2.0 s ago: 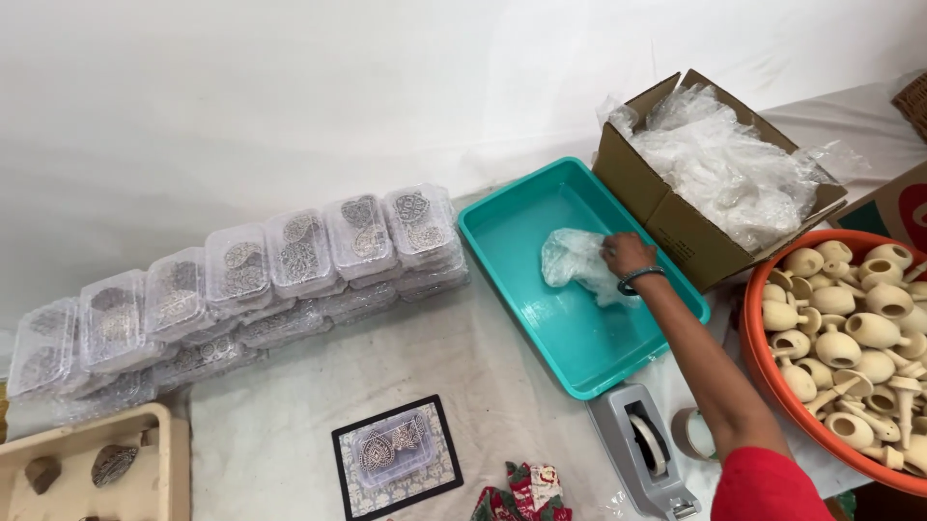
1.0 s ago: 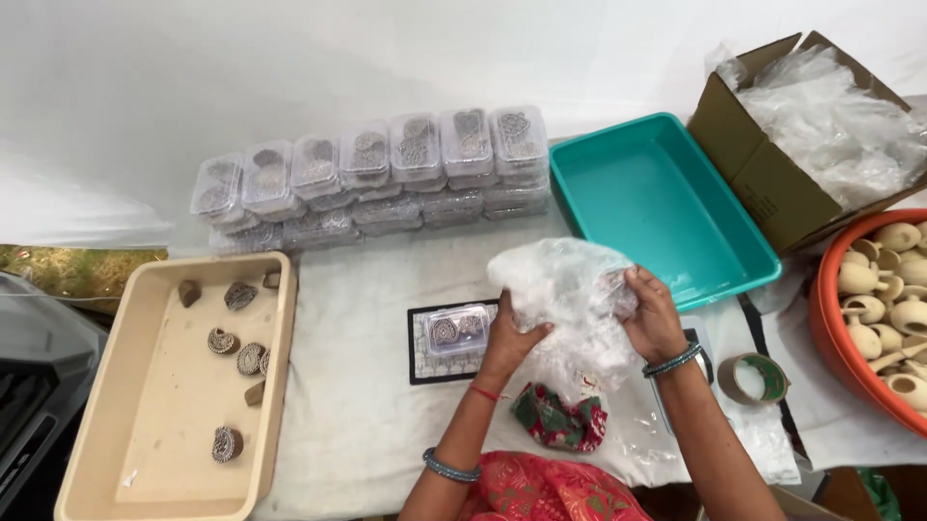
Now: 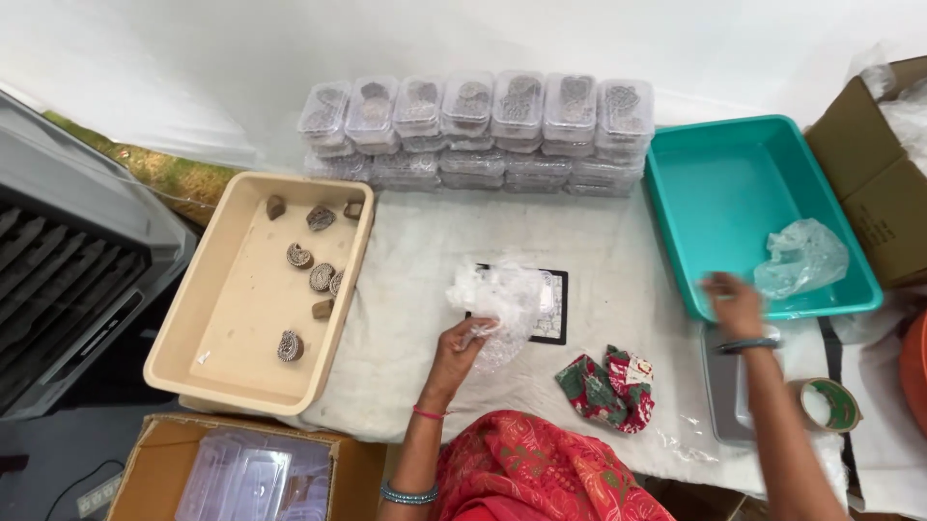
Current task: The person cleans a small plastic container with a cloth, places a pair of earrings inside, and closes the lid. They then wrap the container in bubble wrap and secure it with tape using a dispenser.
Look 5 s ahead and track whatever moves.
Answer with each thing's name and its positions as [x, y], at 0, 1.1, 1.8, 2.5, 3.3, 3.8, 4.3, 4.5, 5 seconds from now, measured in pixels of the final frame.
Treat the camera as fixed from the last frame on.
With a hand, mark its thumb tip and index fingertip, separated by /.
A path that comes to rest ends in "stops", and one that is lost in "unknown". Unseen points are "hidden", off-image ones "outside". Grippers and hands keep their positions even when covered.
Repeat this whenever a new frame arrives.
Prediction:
long bubble wrap strip: [500, 304] [519, 316] [490, 309] [459, 314] [324, 324] [446, 330] [460, 318] [453, 318] [501, 303]
small bubble wrap scrap: hidden hidden [592, 334] [547, 331] [669, 317] [777, 258] [740, 286] stops
left hand: [486, 336]/[493, 322] [497, 320]/[500, 310] [397, 306]/[398, 302] [381, 301]/[384, 300] [293, 286]/[290, 282] [435, 268]/[436, 259] [438, 265]/[443, 255] [433, 268]/[440, 257] [514, 291]/[515, 277]
right hand: [700, 289]/[706, 278] [543, 308]/[545, 298] [624, 308]/[627, 290] [551, 352]/[553, 334] [669, 322]/[683, 309] [755, 267]/[800, 240] [746, 284]/[759, 276] [757, 283]/[757, 266] [791, 271]/[799, 266]

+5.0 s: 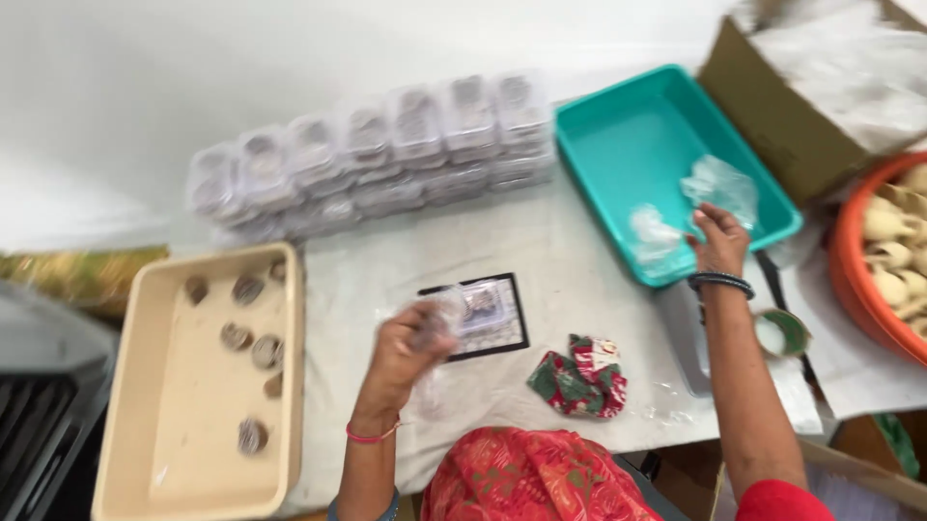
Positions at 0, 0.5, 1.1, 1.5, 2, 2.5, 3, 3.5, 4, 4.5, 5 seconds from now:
long bubble wrap strip: [435, 340] [654, 117] [638, 201] stops
small bubble wrap scrap: [655, 236] [713, 284] [671, 282] [502, 283] [487, 297] [473, 290] [469, 311] [479, 321] [475, 319] [511, 312] [644, 130]
left hand: [438, 332]/[437, 316] [726, 102]/[739, 84] [629, 261]/[635, 259] [497, 283]/[495, 281] [461, 313]/[460, 311] [471, 311]/[452, 286] [449, 315]/[456, 306] [453, 341]/[413, 299] [415, 321]/[413, 312] [479, 306]/[484, 285] [460, 318]/[455, 309]
right hand: [697, 215]/[702, 208] [782, 279]/[773, 268] [744, 279]/[726, 269] [581, 291]/[589, 262] [524, 275]/[520, 277] [482, 350]/[470, 330] [493, 298]/[493, 283] [531, 282]/[521, 278] [538, 284]/[534, 277] [512, 328]/[512, 279] [671, 154]/[677, 148]

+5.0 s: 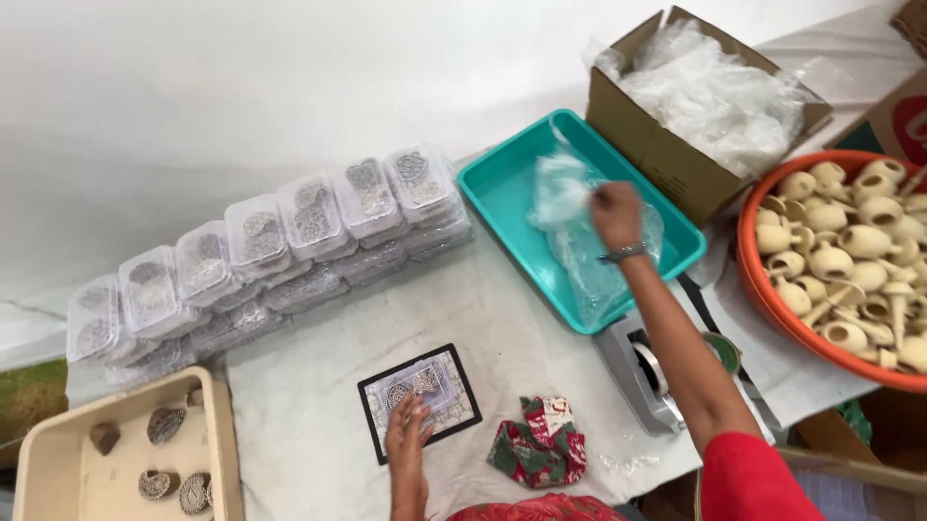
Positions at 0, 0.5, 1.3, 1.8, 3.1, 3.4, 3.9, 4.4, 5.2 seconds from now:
large bubble wrap sheet: [634, 243] [621, 234] [496, 331] [434, 444] [393, 455] [412, 434] [403, 417] [398, 423] [401, 411]
small bubble wrap scrap: [562, 188] [521, 210] stops
left hand: [413, 407]/[409, 393] [386, 434]/[386, 425] [431, 409]/[416, 372] [401, 414]/[409, 399] [356, 439]/[359, 420] [395, 435]/[362, 383] [360, 408]/[372, 398] [325, 419]/[351, 404] [273, 413]/[300, 406]
right hand: [594, 202]/[597, 194] [641, 233]/[659, 231] [532, 306]/[529, 307] [447, 375]/[439, 354] [443, 387]/[449, 381] [441, 394]/[444, 392] [448, 379]/[441, 361] [453, 382]/[445, 365] [458, 351]/[458, 347]

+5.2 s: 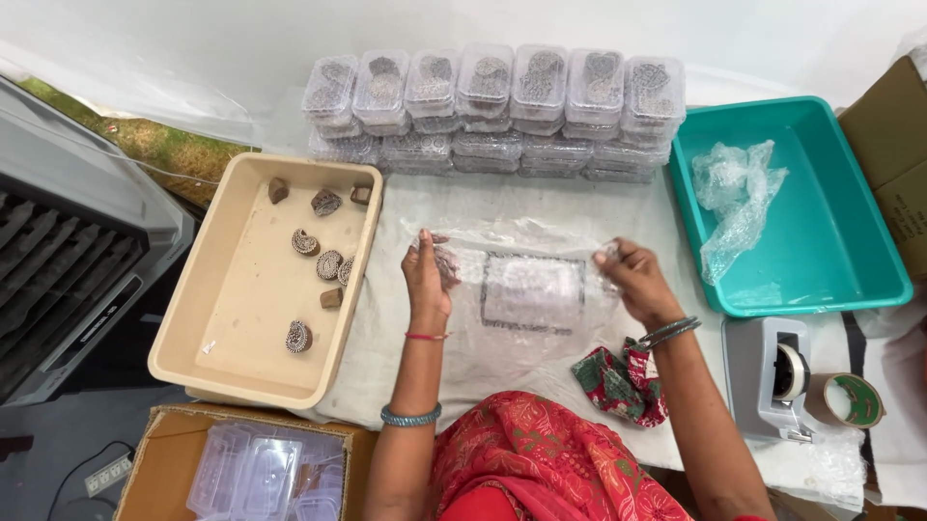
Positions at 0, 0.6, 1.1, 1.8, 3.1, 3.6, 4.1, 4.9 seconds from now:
large bubble wrap sheet: [527, 287] [515, 293] [508, 293] [510, 273] [526, 285] [524, 287] [521, 286] [514, 292]
left hand: [425, 232]/[444, 240] [444, 293]/[468, 295] [473, 306]/[473, 303] [477, 290]/[499, 284] [451, 289]/[449, 276] [469, 329]/[469, 321] [528, 291]/[522, 261] [552, 318]/[528, 273]
right hand: [596, 266]/[594, 265] [555, 289]/[554, 280] [579, 284]/[570, 269] [556, 293]/[550, 288] [595, 266]/[596, 260] [594, 275]/[589, 275] [587, 283]/[583, 275] [558, 308]/[559, 305]

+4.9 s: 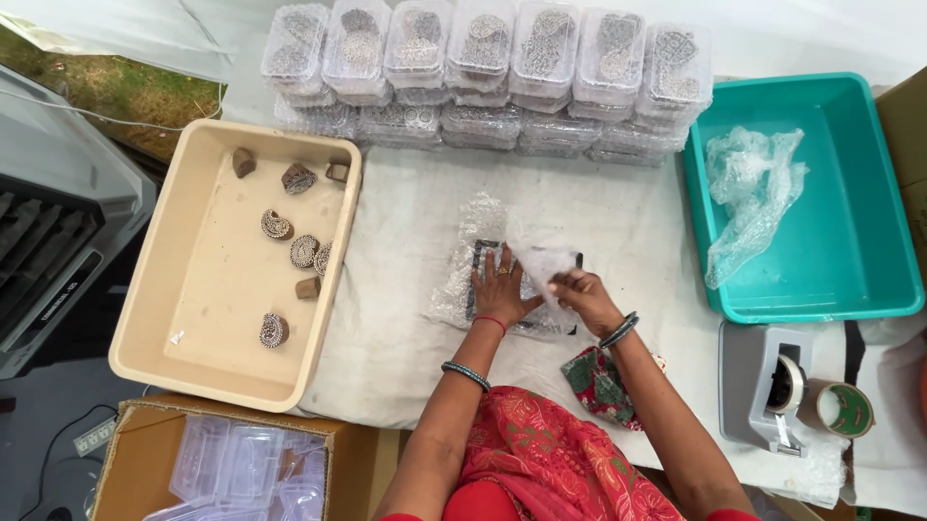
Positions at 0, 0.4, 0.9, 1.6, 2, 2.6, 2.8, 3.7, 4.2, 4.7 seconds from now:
large bubble wrap sheet: [507, 272] [496, 265] [495, 267] [496, 266] [498, 268] [534, 270] stops
left hand: [546, 301]/[522, 252] [526, 310]/[508, 260] [524, 310]/[514, 264] [530, 296]/[518, 254] [526, 306]/[513, 257] [551, 294]/[525, 242] [550, 294]/[523, 243] [491, 275]/[472, 245] [469, 300]/[445, 280] [472, 265]/[456, 257]
right hand: [553, 290]/[554, 287] [524, 307]/[528, 299] [522, 298]/[524, 293] [533, 304]/[533, 298] [538, 297]/[539, 294] [633, 277]/[631, 276] [648, 268]/[653, 261] [580, 248]/[590, 229] [571, 243]/[577, 214] [516, 292]/[526, 244]

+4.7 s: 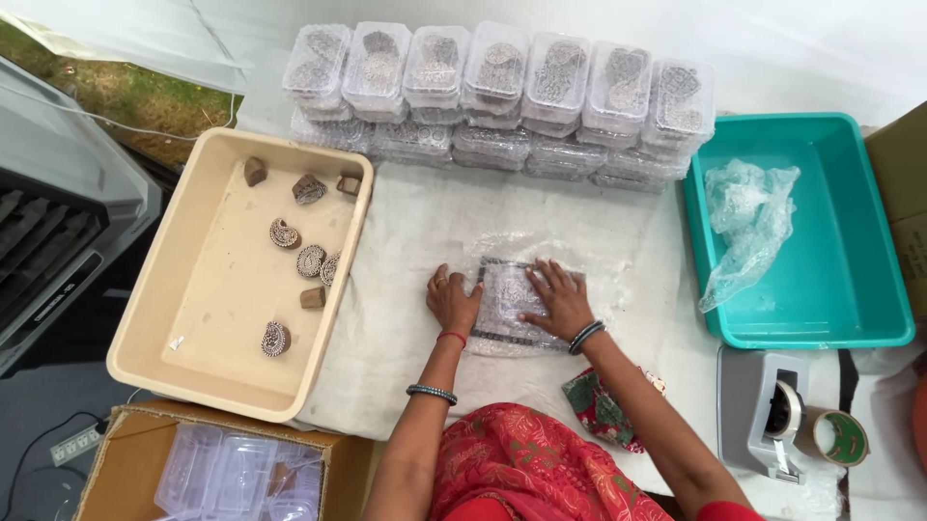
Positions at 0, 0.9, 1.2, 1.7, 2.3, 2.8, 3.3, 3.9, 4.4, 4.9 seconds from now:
clear plastic container with carved pieces: [530, 292] [529, 297] [529, 298] [536, 321] [541, 299] stops
large bubble wrap sheet: [533, 289] [535, 291] [538, 292] [536, 316] [544, 294] [549, 293] [549, 293] [551, 292] [549, 292] [541, 292]
left hand: [476, 285]/[460, 276] [510, 329]/[520, 267] [502, 328]/[509, 258] [520, 310]/[507, 284] [480, 290]/[448, 272] [469, 312]/[457, 292] [492, 341]/[497, 336] [537, 340]/[539, 308] [538, 333]/[539, 299] [545, 345]/[547, 305]
right hand: [519, 315]/[530, 267] [536, 339]/[553, 269] [542, 343]/[560, 271] [573, 309]/[576, 298] [617, 297]/[636, 290] [631, 323]/[638, 308] [581, 359]/[580, 339] [566, 328]/[574, 300] [556, 326]/[557, 297] [568, 274]/[576, 241]

